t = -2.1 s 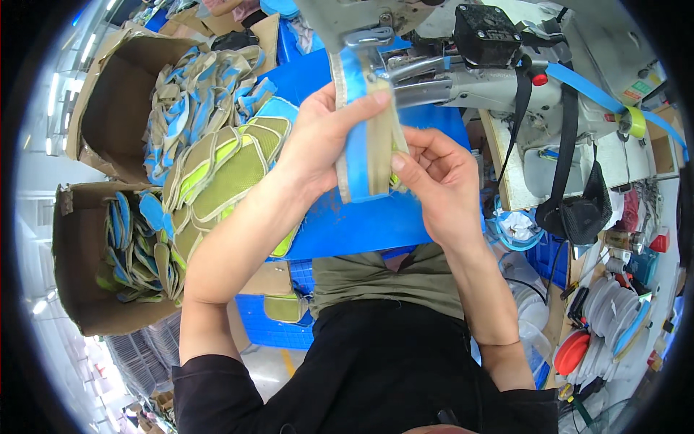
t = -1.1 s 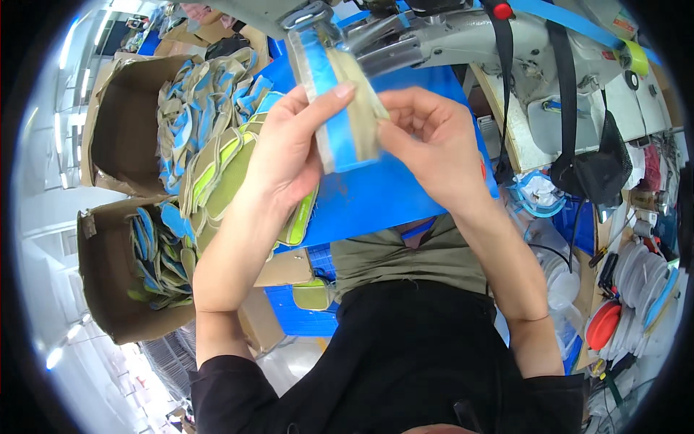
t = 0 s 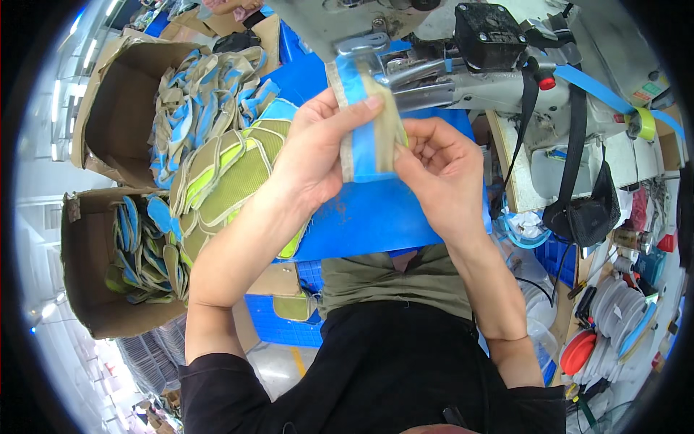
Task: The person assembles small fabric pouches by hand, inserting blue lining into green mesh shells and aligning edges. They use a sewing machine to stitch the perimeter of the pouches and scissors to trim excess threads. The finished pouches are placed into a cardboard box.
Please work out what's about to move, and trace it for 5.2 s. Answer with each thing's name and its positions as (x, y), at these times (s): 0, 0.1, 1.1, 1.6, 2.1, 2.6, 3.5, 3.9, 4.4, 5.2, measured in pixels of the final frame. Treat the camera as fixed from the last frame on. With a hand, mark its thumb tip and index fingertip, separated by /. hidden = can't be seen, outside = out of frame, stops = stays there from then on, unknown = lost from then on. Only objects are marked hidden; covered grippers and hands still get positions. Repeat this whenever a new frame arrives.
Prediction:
blue and green mesh pouch: (367, 122) (365, 117) (365, 108) (360, 102) (357, 103) (364, 105) (356, 108) (356, 107) (364, 90) (392, 99)
left hand: (375, 99)/(377, 92) (373, 96)/(376, 90) (391, 99)/(383, 91) (366, 110)/(365, 91) (369, 108)/(370, 93) (383, 98)/(375, 80) (368, 105)/(368, 86) (380, 110)/(370, 86) (395, 116)/(383, 95) (407, 176)/(396, 132)
right hand: (392, 148)/(389, 128) (392, 145)/(389, 124) (391, 127)/(392, 107) (401, 129)/(404, 106) (386, 133)/(395, 111) (384, 131)/(392, 112) (384, 134)/(389, 108) (385, 132)/(387, 109) (413, 108)/(410, 116) (472, 121)/(459, 119)

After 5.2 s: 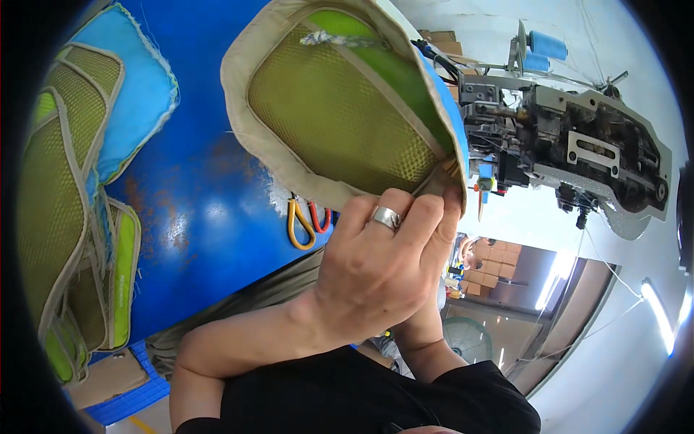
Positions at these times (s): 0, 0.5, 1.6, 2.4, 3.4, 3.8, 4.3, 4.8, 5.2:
blue and green mesh pouch: (345, 106) (346, 95) (410, 155) (412, 151) (402, 161) (400, 160) (411, 174) (413, 180) (410, 174)
left hand: (429, 239)/(447, 203) (432, 233)/(448, 196) (441, 134)/(428, 127) (445, 152)/(427, 122) (437, 154)/(427, 126) (436, 147)/(419, 108) (443, 138)/(420, 133) (445, 164)/(421, 149) (443, 151)/(421, 135)
right hand: (432, 177)/(422, 170) (428, 176)/(423, 167) (396, 181)/(408, 157) (377, 181)/(402, 152) (393, 175)/(405, 143) (400, 175)/(402, 144) (412, 197)/(402, 163) (405, 204)/(402, 172) (412, 194)/(408, 157)

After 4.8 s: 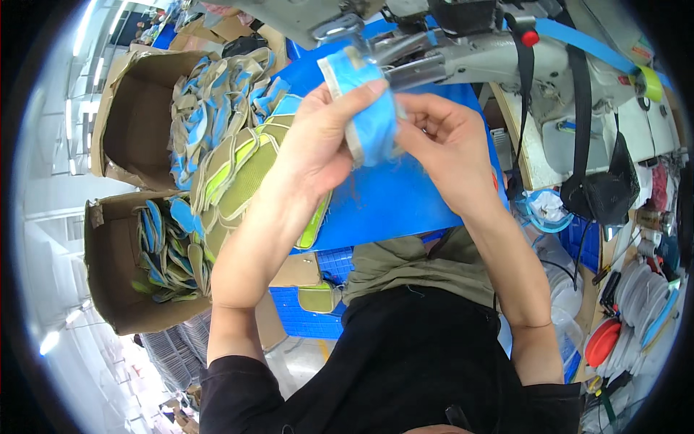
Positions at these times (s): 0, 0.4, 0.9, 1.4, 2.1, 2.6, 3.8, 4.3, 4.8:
blue and green mesh pouch: (367, 109) (365, 106) (361, 108) (363, 112) (362, 100) (356, 97) stops
left hand: (376, 82)/(377, 83) (378, 74)/(377, 74) (350, 85)/(366, 82) (363, 87)/(373, 83) (378, 78)/(378, 75) (362, 99)/(364, 89) (376, 92)/(371, 80) (364, 90)/(356, 69) (366, 89)/(355, 64)
right hand: (393, 128)/(385, 106) (391, 118)/(385, 94) (393, 124)/(387, 98) (395, 124)/(391, 99) (394, 120)/(395, 102) (387, 111)/(388, 88) (390, 111)/(389, 96) (375, 101)/(385, 85) (385, 108)/(384, 95)

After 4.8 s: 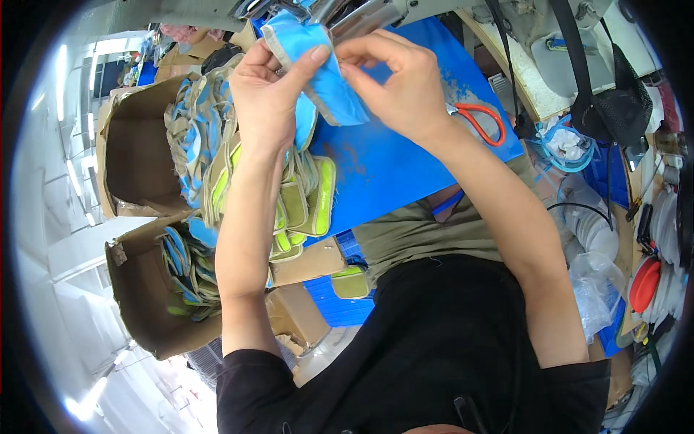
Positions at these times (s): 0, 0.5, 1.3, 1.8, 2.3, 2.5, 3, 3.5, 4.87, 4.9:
blue and green mesh pouch: (317, 69) (317, 56) (327, 83) (342, 94) (335, 91) (331, 92) (334, 95) (332, 91) (349, 91) (347, 90)
left hand: (321, 54)/(305, 34) (335, 51)/(312, 29) (318, 46)/(303, 30) (328, 33)/(315, 28) (328, 49)/(319, 40) (356, 91)/(346, 69) (284, 40)/(297, 35) (328, 61)/(321, 54) (296, 31)/(308, 28) (297, 29)/(308, 26)
right hand: (347, 67)/(342, 54) (342, 75)/(348, 58) (341, 81)/(341, 59) (341, 69)/(337, 51) (352, 90)/(352, 74) (375, 117)/(375, 98) (372, 130)/(372, 112) (375, 130)/(375, 113) (345, 72)/(337, 54) (347, 72)/(339, 55)

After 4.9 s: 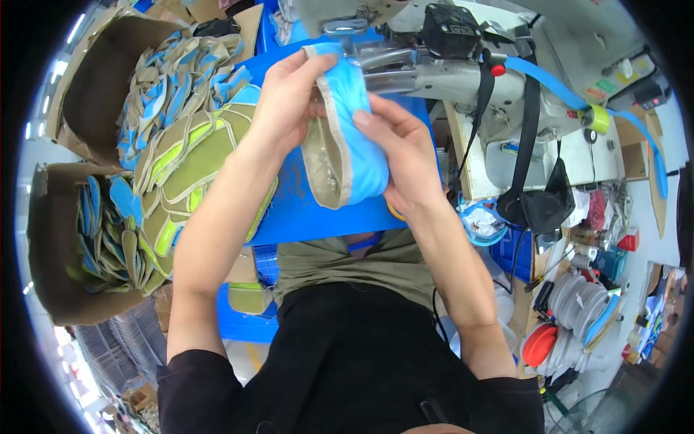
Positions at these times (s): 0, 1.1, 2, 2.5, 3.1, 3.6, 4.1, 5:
blue and green mesh pouch: (344, 128) (328, 105) (331, 72) (329, 71) (292, 145) (291, 150) (276, 179) (282, 194)
scissors with red and yellow handles: (396, 212) (396, 212) (396, 212) (396, 212) (381, 184) (338, 201) (402, 186) (410, 162)
left hand: (334, 57)/(339, 58) (326, 34)/(332, 35) (332, 53)/(339, 52) (335, 68)/(342, 69) (299, 148)/(302, 151) (309, 153)/(308, 159) (303, 214)/(297, 208) (223, 372)/(234, 369)
right hand: (358, 117)/(351, 96) (363, 99)/(351, 79) unknown

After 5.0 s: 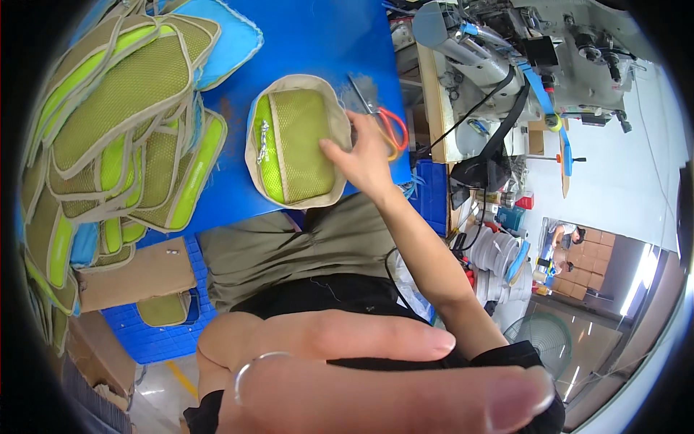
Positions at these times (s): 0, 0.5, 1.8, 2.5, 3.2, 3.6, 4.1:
blue and green mesh pouch: (299, 141) (328, 180) (401, 279) (402, 218) (404, 218) (396, 215) (388, 221)
left hand: (484, 419)/(496, 399) (372, 304)/(388, 274) (318, 244)/(344, 231) (314, 202)/(310, 198) (349, 186)/(367, 190) (355, 194)/(348, 169) (308, 187)/(310, 184)
right hand: (327, 143)/(346, 115) (352, 129)/(347, 131) (368, 209)/(363, 221) (400, 172)/(382, 191) (394, 156)/(386, 174) (412, 140)/(386, 141) (390, 191)/(385, 181)

